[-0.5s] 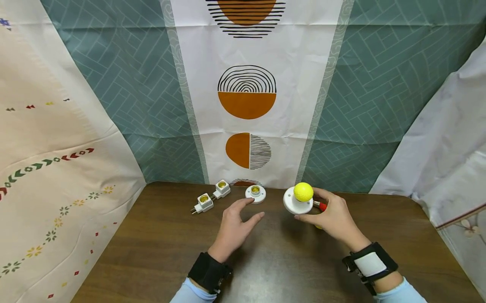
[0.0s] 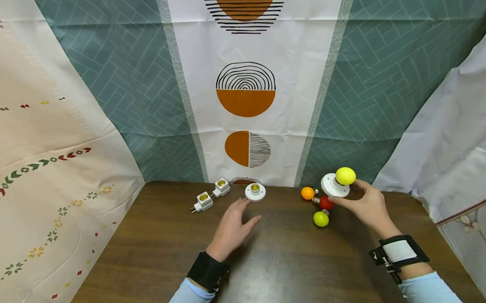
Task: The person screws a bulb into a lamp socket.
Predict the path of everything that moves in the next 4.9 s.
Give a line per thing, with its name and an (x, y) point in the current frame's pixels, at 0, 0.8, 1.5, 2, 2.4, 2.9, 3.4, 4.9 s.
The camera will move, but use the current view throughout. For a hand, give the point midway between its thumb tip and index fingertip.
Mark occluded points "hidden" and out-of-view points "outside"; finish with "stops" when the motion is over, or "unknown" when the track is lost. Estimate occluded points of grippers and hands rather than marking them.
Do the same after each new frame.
white round lamp socket with yellow bulb fitted: (339, 182) (368, 192) (368, 199) (368, 201) stops
left hand: (253, 209) (250, 210) (250, 215) (251, 215) (252, 216) (251, 215) (251, 211) (252, 193)
right hand: (337, 190) (368, 200) (369, 208) (369, 210) (369, 211) (375, 200) (346, 181) (292, 218)

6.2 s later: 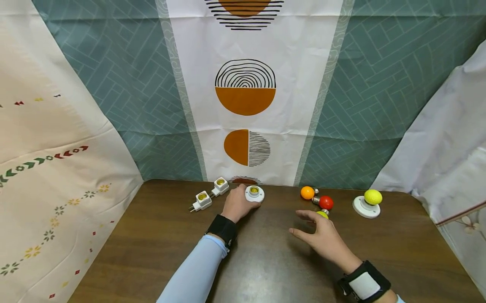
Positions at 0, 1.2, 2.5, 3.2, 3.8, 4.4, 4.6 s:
white round lamp socket: (254, 194) (259, 203) (263, 214) (264, 216) (266, 217) (268, 218) (269, 219)
left hand: (251, 197) (255, 203) (260, 216) (261, 216) (263, 218) (266, 219) (267, 219)
right hand: (292, 221) (312, 211) (313, 222) (320, 223) (318, 209) (315, 208) (315, 206)

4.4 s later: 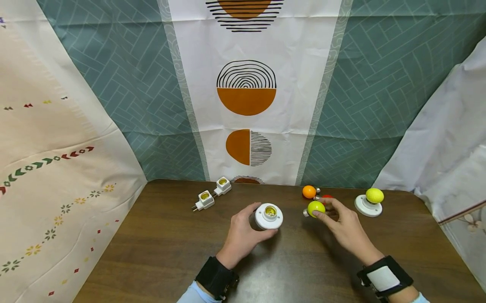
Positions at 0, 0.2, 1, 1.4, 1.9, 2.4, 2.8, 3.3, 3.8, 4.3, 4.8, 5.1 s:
white round lamp socket: (269, 216) (271, 217) (276, 218) stops
yellow-green light bulb: (316, 209) (316, 207) (306, 198) (293, 204) (288, 208) (287, 211) stops
left hand: (267, 217) (268, 217) (274, 218) (277, 218) (279, 218) stops
right hand: (316, 207) (316, 205) (306, 197) (291, 203) (284, 208) stops

